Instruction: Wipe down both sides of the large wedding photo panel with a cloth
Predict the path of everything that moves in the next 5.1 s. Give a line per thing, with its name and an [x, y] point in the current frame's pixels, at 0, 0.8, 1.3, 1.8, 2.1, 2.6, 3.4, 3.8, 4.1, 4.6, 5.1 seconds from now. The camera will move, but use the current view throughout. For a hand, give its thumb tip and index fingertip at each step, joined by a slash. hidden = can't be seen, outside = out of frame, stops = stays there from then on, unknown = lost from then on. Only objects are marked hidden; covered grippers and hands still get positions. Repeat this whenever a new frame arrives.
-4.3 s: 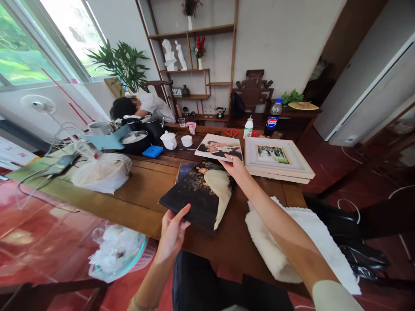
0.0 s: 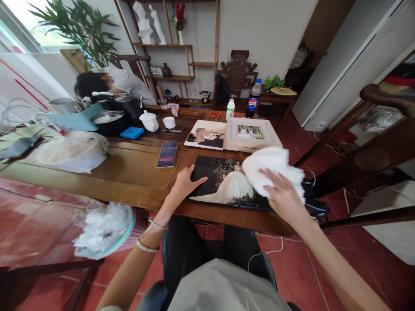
white cloth: [273, 173] [260, 183] [271, 169] [258, 180] [256, 188] [252, 196] [249, 186] [251, 180] [247, 184] [243, 190] [257, 169]
right hand: [277, 196]/[262, 191] [259, 202]/[250, 194] [271, 186]/[263, 177] [254, 196]/[243, 188] [253, 206]/[245, 201] [253, 219]/[239, 214] [252, 206]/[247, 206] [244, 195]/[237, 191] [246, 202]/[243, 202] [240, 215]/[229, 210] [245, 177]/[244, 173]

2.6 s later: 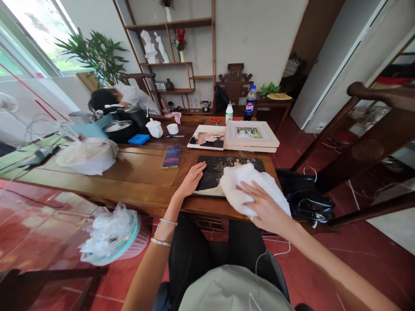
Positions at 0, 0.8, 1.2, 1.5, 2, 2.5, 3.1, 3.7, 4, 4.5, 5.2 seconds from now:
white cloth: [253, 188] [249, 179] [251, 174] [247, 177] [244, 183] [256, 164] [247, 170] [236, 190] [254, 163] [234, 188] [231, 177]
right hand: [254, 209]/[241, 205] [253, 197]/[248, 198] [245, 188]/[238, 185] [246, 193]/[244, 194] [242, 205]/[232, 201] [245, 172]/[244, 169] [238, 182]/[235, 177] [236, 217]/[225, 211] [242, 170]/[242, 167] [231, 212]/[222, 205] [222, 196]/[215, 188]

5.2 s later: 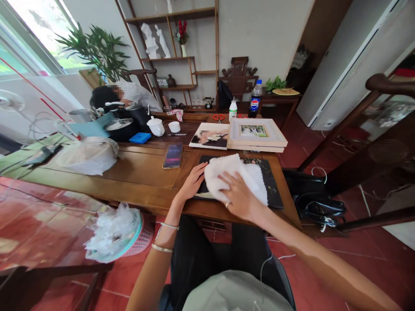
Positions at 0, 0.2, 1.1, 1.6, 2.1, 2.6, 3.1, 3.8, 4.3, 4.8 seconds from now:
white cloth: [235, 180] [236, 194] [229, 193] [239, 163] [256, 165] [256, 199] [261, 165] [259, 166] [243, 204] [257, 163]
right hand: [225, 200]/[218, 191] [234, 221]/[223, 211] [222, 219]/[212, 209] [221, 161]/[225, 165] [245, 169]/[243, 168] [260, 224]/[254, 222] [251, 175]/[246, 172] [251, 174]/[250, 172] [250, 233]/[234, 228] [246, 172]/[245, 169]

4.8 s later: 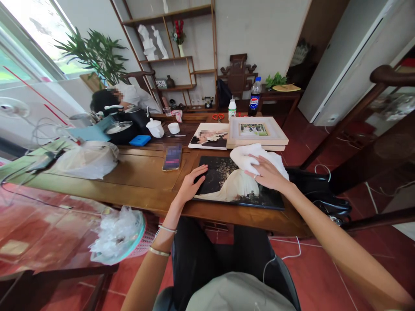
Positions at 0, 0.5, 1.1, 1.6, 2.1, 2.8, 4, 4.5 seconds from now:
white cloth: [258, 163] [242, 193] [249, 176] [257, 166] [238, 191] [225, 189] [260, 164] [247, 192]
right hand: [247, 173]/[245, 169] [249, 220]/[238, 216] [241, 195]/[234, 190] [250, 177]/[247, 172] [239, 217]/[226, 209] [216, 215]/[209, 205] [248, 169]/[246, 165] [249, 215]/[239, 212]

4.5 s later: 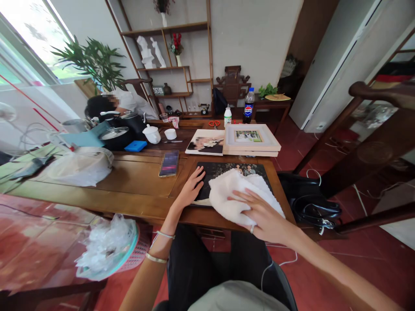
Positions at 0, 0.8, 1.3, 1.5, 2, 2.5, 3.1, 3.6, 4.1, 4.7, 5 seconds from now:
white cloth: [243, 196] [241, 187] [252, 186] [249, 201] [250, 172] [242, 182] [239, 197] [246, 172] [229, 196] [218, 168] [243, 171]
right hand: [246, 220]/[236, 216] [242, 210]/[234, 206] [250, 208]/[246, 208] [250, 225]/[245, 228] [244, 183]/[240, 181] [243, 199]/[237, 196] [237, 225]/[228, 216] [226, 179]/[226, 172] [225, 221]/[217, 213] [204, 164]/[207, 166] [234, 171]/[234, 167]

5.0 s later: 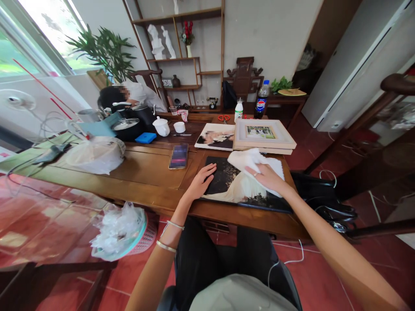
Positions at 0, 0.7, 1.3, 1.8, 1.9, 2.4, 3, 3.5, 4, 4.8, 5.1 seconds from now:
white cloth: [255, 168] [248, 182] [260, 163] [250, 199] [251, 188] [262, 173] [262, 167] [261, 202] [261, 166] [256, 176] [238, 203]
right hand: [246, 168]/[245, 164] [235, 203]/[227, 192] [250, 169]/[247, 164] [262, 228]/[244, 223] [259, 210]/[244, 205] [257, 187]/[252, 186] [259, 177]/[256, 175] [276, 230]/[259, 228] [251, 175]/[246, 168] [248, 190]/[236, 177] [223, 233]/[215, 222]

